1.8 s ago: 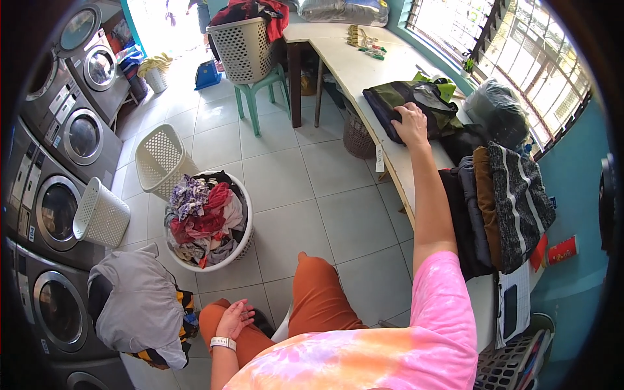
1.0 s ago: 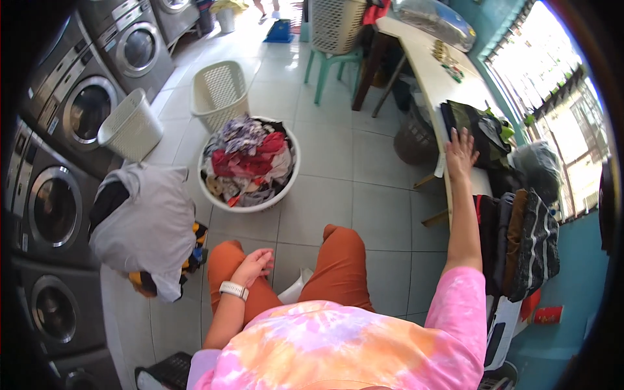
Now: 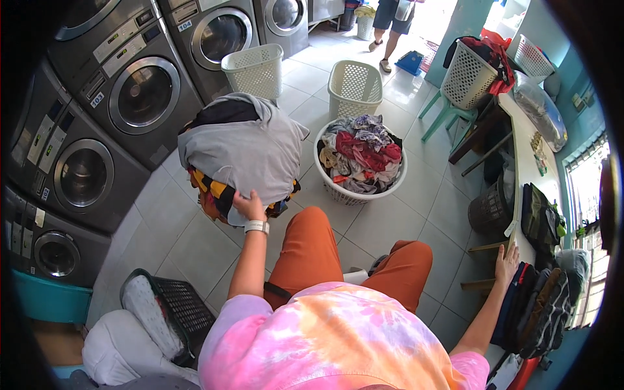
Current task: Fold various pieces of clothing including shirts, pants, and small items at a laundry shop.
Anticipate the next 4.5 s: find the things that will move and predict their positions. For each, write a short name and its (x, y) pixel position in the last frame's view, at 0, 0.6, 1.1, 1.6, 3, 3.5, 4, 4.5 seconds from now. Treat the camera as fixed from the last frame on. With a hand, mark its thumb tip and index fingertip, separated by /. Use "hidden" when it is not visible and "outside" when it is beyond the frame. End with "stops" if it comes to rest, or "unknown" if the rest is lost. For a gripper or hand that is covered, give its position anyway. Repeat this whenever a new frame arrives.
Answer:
light gray shorts: (249, 156) (251, 148) (290, 158) (393, 243) (396, 237) (446, 251) (442, 270) (437, 281)
left hand: (255, 189)/(241, 189) (247, 174)/(249, 178) (326, 196)/(318, 205) (416, 309)/(429, 310) (454, 298)/(454, 285) (441, 266)/(445, 240) (428, 242)/(427, 234) (426, 306)/(437, 293)
right hand: (502, 246)/(515, 243) (506, 245)/(513, 246) (429, 245)/(432, 234) (406, 286)/(381, 284) (446, 257)/(438, 257) (519, 274)/(511, 257) (471, 300)/(479, 270) (444, 316)/(465, 286)

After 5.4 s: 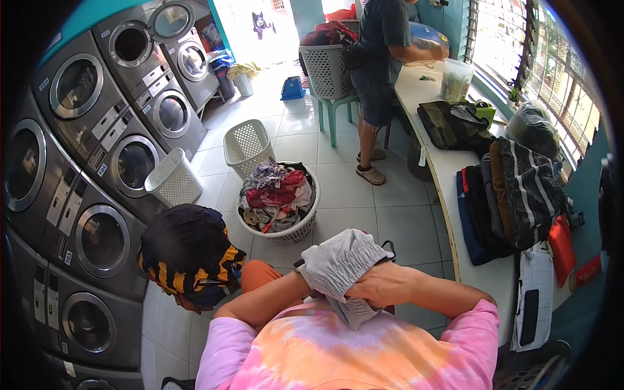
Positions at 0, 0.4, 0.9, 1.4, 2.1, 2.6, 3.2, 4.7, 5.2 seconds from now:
light gray shorts: (343, 268) (340, 271) (342, 268) (327, 266) (315, 263) (304, 243) (323, 263) (367, 232) (349, 236)
left hand: (360, 276)/(373, 248) (352, 266)/(366, 250) (336, 281)/(352, 267) (275, 289)/(289, 282) (303, 308)/(299, 280) (302, 273)/(293, 235) (321, 261)/(307, 228) (354, 231)/(348, 210) (350, 272)/(359, 252)
right hand: (364, 300)/(336, 292) (362, 295)/(335, 292) (371, 285)/(355, 279) (357, 274)/(340, 249) (336, 286)/(312, 265) (311, 261)/(297, 234) (324, 226)/(318, 240) (373, 262)/(367, 209) (358, 263)/(345, 235)

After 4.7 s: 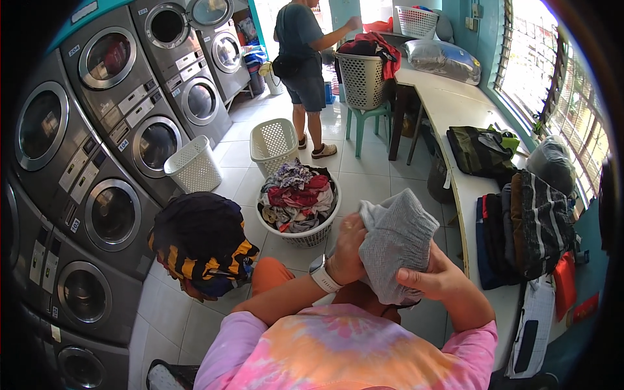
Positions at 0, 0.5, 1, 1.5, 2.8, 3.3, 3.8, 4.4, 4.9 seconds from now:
light gray shorts: (395, 244) (375, 245) (369, 256) (361, 276) (308, 192) (306, 196) (319, 244) (312, 197) (297, 185)
left hand: (380, 242)/(378, 221) (368, 281)/(379, 262) (354, 294)/(372, 263) (353, 288)/(365, 253) (254, 159)/(253, 151) (251, 152)/(256, 146) (303, 211)/(317, 195) (273, 146)/(282, 134) (224, 139)/(228, 128)
right hand: (402, 271)/(398, 222) (383, 272)/(373, 244) (379, 283)/(368, 264) (370, 274)/(371, 264) (369, 141)/(370, 134) (376, 141)/(367, 129) (343, 174)/(333, 174) (352, 210)/(332, 220) (365, 180)/(363, 176)

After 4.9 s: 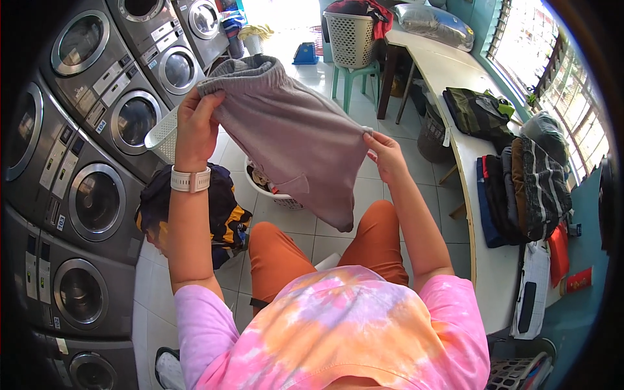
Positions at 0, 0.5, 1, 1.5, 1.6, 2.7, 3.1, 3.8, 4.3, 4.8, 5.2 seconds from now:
light gray shorts: (297, 141) (255, 203) (342, 219) (322, 193) (321, 182) (405, 219) (409, 209) (373, 227) (372, 223) (373, 233) (369, 219)
left hand: (216, 94)/(221, 82) (152, 143)/(152, 125) (307, 218)/(313, 213) (290, 169)/(290, 160) (293, 178)/(290, 157) (352, 210)/(350, 210) (382, 252)/(389, 229) (349, 223)/(350, 230) (356, 235)/(351, 227) (351, 226)/(345, 227) (343, 211)/(348, 198)
right hand: (366, 135)/(363, 132) (358, 215)/(359, 223) (337, 190)/(327, 182) (308, 194)/(296, 159) unknown

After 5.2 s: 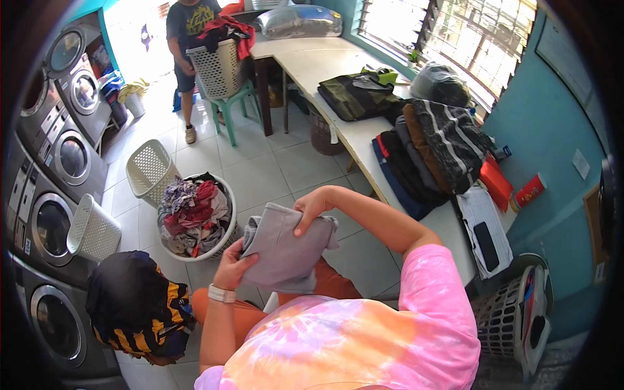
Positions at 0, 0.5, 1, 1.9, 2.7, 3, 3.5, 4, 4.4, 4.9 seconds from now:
light gray shorts: (288, 249) (301, 244) (447, 122) (454, 128) (456, 137) stops
black T-shirt with white lettering: (127, 294) (127, 294) (127, 294) (127, 294) (127, 294) (127, 294) (124, 294) (119, 297) (223, 282) (232, 203)
left hand: (257, 255)/(258, 240) (216, 261)/(213, 239) (200, 288)/(203, 285) (200, 291)/(204, 286) (204, 294)/(206, 289) (164, 297)/(158, 297) (142, 315)/(137, 318) (132, 276)/(133, 273) (220, 285)/(192, 275) (151, 283)/(140, 273)
right hand: (297, 236)/(293, 234) (328, 243)/(308, 215) (479, 141)/(471, 136) (481, 146)/(482, 152) outside outside outside/(469, 378) (198, 309)/(161, 262) (204, 264)/(186, 251) (306, 67)/(293, 77)

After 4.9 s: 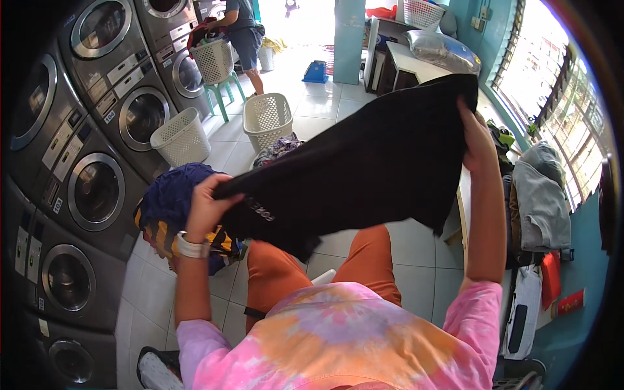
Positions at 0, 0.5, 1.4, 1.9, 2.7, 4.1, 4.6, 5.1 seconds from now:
black T-shirt with white lettering: (356, 171) (317, 155) (358, 247) (366, 248) (364, 252) (314, 151) (310, 131) (324, 200)
left hand: (242, 196)/(237, 182) (201, 132)/(205, 132) (347, 248)/(350, 233) (365, 236)/(363, 233) (379, 228)/(378, 212) (198, 114)/(197, 112) (175, 97)/(176, 90) (332, 129)/(329, 123)
right hand: (460, 96)/(445, 99) (451, 85)/(444, 92) (368, 206)/(353, 214) (383, 223)/(378, 236) (388, 221)/(381, 224) (436, 97)/(434, 95) (425, 92)/(422, 76) (334, 183)/(337, 171)

